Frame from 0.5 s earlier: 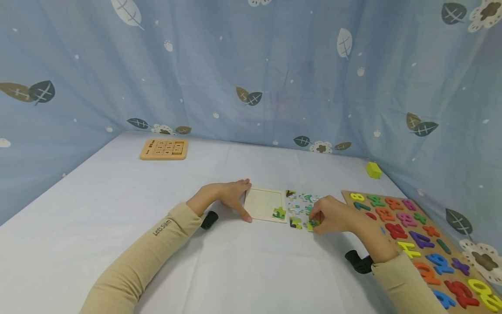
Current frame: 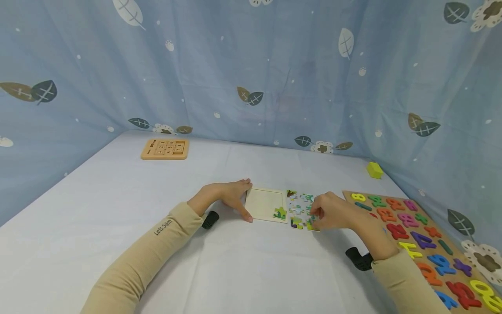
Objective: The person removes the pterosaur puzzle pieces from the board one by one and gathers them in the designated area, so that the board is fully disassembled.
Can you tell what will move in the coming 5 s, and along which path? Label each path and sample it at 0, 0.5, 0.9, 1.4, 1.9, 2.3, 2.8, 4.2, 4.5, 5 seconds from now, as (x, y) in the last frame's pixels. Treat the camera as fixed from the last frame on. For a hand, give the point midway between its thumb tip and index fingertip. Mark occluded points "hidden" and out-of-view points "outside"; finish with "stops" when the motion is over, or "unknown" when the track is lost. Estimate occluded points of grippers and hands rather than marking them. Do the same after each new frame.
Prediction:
green and yellow jigsaw corner piece: (280, 213) (280, 213) (278, 211) (274, 207) (273, 207) (271, 209) (271, 207) (309, 209) (318, 213) (328, 218)
right hand: (310, 223) (288, 214) (277, 216) (272, 212) (270, 215) (267, 214) (268, 214) (305, 217) (314, 220) (323, 225)

